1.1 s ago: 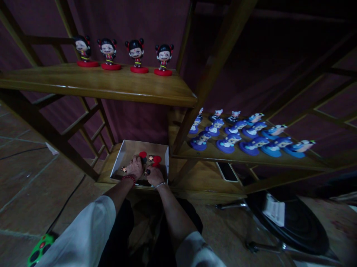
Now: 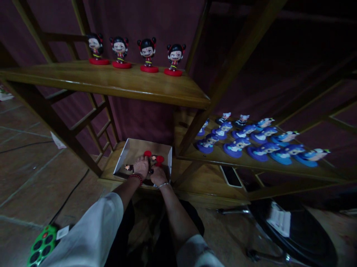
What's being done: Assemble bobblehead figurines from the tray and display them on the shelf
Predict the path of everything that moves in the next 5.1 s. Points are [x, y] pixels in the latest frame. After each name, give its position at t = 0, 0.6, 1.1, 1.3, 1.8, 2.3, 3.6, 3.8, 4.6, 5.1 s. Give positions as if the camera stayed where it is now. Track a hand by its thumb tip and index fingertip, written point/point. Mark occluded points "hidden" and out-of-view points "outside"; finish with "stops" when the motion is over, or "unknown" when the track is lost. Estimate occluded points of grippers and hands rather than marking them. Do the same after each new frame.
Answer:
black-haired bobblehead figurine: [151, 171] [152, 168] [151, 170] [151, 171] [150, 181] [142, 180] [75, 174] [82, 168] hidden hidden
dark round figurine base: hidden [147, 166] [144, 166] [144, 169] [142, 173] [132, 175] [35, 173] [45, 164] [28, 164] [37, 162]
left hand: [146, 161]/[147, 160] [147, 165]/[148, 160] [144, 166]/[146, 161] [144, 169]/[146, 165] [138, 175]/[140, 170] [127, 179]/[131, 165] unknown

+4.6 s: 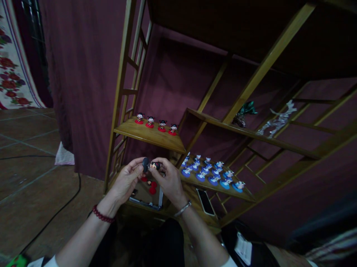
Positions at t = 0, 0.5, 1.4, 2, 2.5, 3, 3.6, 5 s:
left hand: [144, 167]/[146, 159] [145, 168]/[146, 158] [148, 173]/[147, 160] [147, 173]/[147, 161] [147, 174]/[147, 163] [146, 172]/[147, 161] [146, 172]/[148, 163] [143, 169]/[145, 162]

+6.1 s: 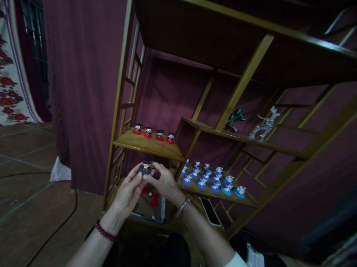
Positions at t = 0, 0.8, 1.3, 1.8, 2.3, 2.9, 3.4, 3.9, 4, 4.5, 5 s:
black-haired bobblehead figurine: [147, 165] [146, 152] [144, 137] [139, 134] [136, 131] stops
dark round figurine base: [145, 171] [144, 158] [141, 142] [138, 139] [135, 136] stops
left hand: [142, 173]/[143, 163] [141, 160]/[140, 153] [135, 154]/[139, 144] [135, 151]/[137, 140] [136, 147]/[137, 137] [137, 145]/[136, 137] stops
right hand: [145, 176]/[145, 168] [143, 162]/[142, 152] [141, 145]/[141, 138] unknown

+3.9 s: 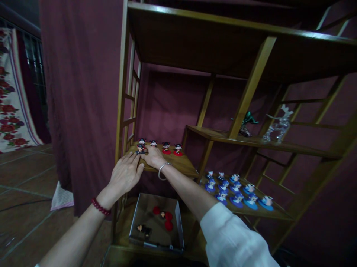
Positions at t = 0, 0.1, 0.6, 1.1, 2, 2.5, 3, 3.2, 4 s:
left hand: [143, 164]/[140, 155] [143, 164]/[140, 156] [143, 164]/[139, 156] [143, 164]/[140, 157] [142, 170]/[143, 160] [149, 186]/[151, 169] [155, 199]/[155, 183] [156, 207]/[159, 195] [153, 238]/[157, 233]
right hand: [141, 155]/[142, 150] [141, 155]/[142, 150] [141, 155]/[142, 149] [140, 155]/[142, 148] [147, 156]/[145, 154] [151, 170]/[145, 166] [156, 188]/[147, 182] [159, 198]/[151, 193] [158, 232]/[151, 228]

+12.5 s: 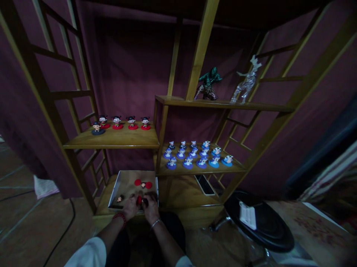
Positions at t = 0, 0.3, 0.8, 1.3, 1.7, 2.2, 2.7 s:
black-haired bobblehead figurine: [145, 202] [148, 200] [147, 200] [142, 202] [138, 203] [135, 207] [131, 206]
red round figurine base: [139, 200] [141, 200] [136, 203] [131, 206] [128, 209] [125, 209] [123, 208]
left hand: [138, 205]/[142, 196] [142, 204]/[145, 196] [139, 206]/[139, 196] [134, 209]/[132, 200] [128, 215]/[128, 204] [125, 213]/[126, 208] [122, 212]/[122, 208]
right hand: [146, 203]/[142, 198] [147, 201]/[144, 196] [144, 201]/[143, 197] [141, 203]/[141, 197] [137, 205]/[137, 199] [133, 203]/[134, 199] [129, 203]/[132, 198]

